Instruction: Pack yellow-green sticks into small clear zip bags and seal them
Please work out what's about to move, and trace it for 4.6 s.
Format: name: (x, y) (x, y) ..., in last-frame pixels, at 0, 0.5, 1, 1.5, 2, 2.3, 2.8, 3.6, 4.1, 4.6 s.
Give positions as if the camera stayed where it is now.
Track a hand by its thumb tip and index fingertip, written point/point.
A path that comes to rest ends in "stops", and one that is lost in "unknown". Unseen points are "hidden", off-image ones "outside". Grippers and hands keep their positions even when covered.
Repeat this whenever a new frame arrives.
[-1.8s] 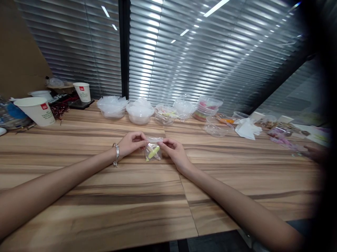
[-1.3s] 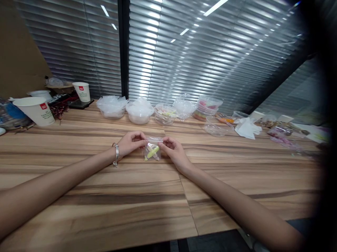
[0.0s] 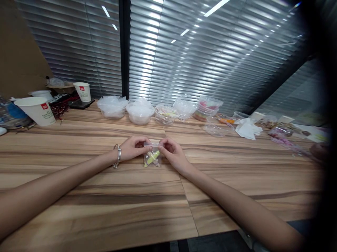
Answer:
clear zip bag filled with sticks: (153, 155) (152, 155) (151, 156) (151, 158) (151, 160) (152, 161) (152, 162) (153, 162) (153, 155) (152, 153)
left hand: (154, 148)/(151, 150) (153, 147)/(151, 150) (152, 147)/(151, 149) (153, 149)/(151, 151) (153, 149)/(151, 152) (154, 150)/(152, 152) (154, 151)/(152, 153) (154, 149)/(151, 153) (152, 144)/(148, 148) (151, 142)/(152, 141)
right hand: (159, 146)/(161, 147) (159, 147)/(161, 148) (158, 147)/(157, 150) (156, 149)/(154, 153) (156, 150)/(154, 154) (156, 151)/(153, 155) (155, 151)/(153, 156) (156, 149)/(157, 153) (159, 145)/(160, 150) (160, 143)/(162, 149)

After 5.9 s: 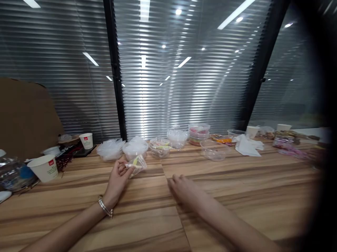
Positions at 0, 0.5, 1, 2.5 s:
clear zip bag filled with sticks: (137, 165) (157, 135) (165, 140) (163, 143)
left hand: (134, 166)/(129, 163) (159, 140)/(157, 135) (166, 141)/(167, 138) (161, 137)/(160, 135)
right hand: (177, 189)/(172, 189) (162, 205)/(156, 200) (162, 205)/(156, 200) (171, 140)/(171, 139)

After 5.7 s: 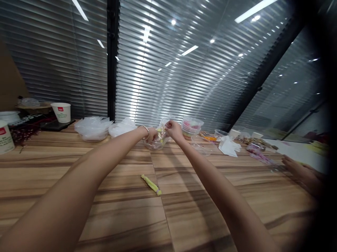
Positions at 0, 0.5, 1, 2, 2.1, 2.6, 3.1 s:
clear zip bag filled with sticks: (162, 132) (162, 131) (161, 132) (155, 135) (155, 132) (159, 133) (163, 132)
right hand: (168, 128)/(167, 127) (171, 129)/(170, 127) (171, 130)/(169, 128) (158, 137)/(157, 131) (157, 139)/(155, 131) (166, 128)/(164, 124) (169, 128)/(167, 127)

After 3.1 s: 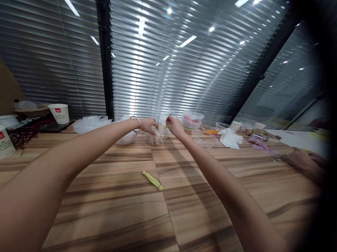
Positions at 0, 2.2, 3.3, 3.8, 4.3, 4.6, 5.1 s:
clear plastic bowl of packed bags: (156, 138) (156, 138) (155, 142) (154, 142) (152, 142) (151, 145) (151, 136)
left hand: (156, 136)/(159, 130) (154, 134)/(162, 130) (152, 135)/(162, 126) (151, 134)/(161, 127) (146, 137)/(162, 125) (150, 143)/(163, 142) (133, 118)/(130, 112)
right hand: (169, 123)/(167, 122) (157, 133)/(150, 128) (169, 130)/(166, 124) (156, 141)/(164, 123) (160, 137)/(162, 124) (158, 139)/(157, 128) (155, 135)/(163, 125)

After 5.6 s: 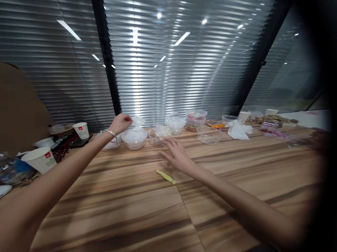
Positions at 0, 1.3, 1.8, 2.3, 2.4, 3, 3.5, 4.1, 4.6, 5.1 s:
yellow-green stick: (166, 177) (153, 174) (152, 177) (154, 180) (152, 180) (152, 179) (149, 172) (140, 181) (137, 189) (137, 193)
small clear zip bag: (136, 121) (138, 182) (140, 188) (135, 180) (135, 181) (135, 182) (134, 181) (137, 187) (136, 186) (141, 193)
left hand: (132, 122)/(132, 122) (130, 174)/(133, 170) (146, 202)/(148, 175) (141, 187)/(137, 167) (143, 189)/(138, 167) (143, 190)/(140, 168) (141, 190)/(138, 169) (144, 198)/(141, 175) (144, 194)/(141, 171) (140, 191)/(144, 178)
right hand: (163, 153)/(161, 142) (143, 180)/(147, 182) (145, 182)/(148, 186) (153, 171)/(148, 172) (152, 173)/(148, 171) (153, 170)/(154, 168) (157, 169)/(160, 166) (146, 186)/(149, 187) (146, 187)/(142, 187) (146, 184)/(142, 184)

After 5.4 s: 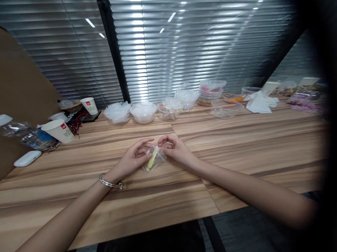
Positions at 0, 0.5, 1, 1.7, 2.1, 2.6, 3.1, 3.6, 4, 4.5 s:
yellow-green stick: (152, 160) (153, 144) (157, 146) (156, 145) (157, 145) (156, 143) (155, 145) (155, 146) (156, 144) (156, 143)
small clear zip bag: (154, 159) (153, 148) (153, 147) (153, 147) stops
left hand: (153, 154)/(155, 140) (146, 145)/(143, 142) (147, 146)/(145, 143) (148, 149)/(146, 140) (147, 148)/(145, 139) (147, 147)/(146, 138) (148, 148)/(148, 142) (148, 147)/(149, 142) (145, 144)/(148, 139) (142, 143)/(149, 139)
right hand: (160, 149)/(160, 144) (161, 144)/(155, 140) (159, 152)/(155, 141) (159, 150)/(154, 143) (159, 149)/(154, 146) (160, 147)/(155, 144) (162, 142)/(156, 148) (161, 143)/(155, 147) (161, 144)/(156, 149) (162, 143)/(163, 152)

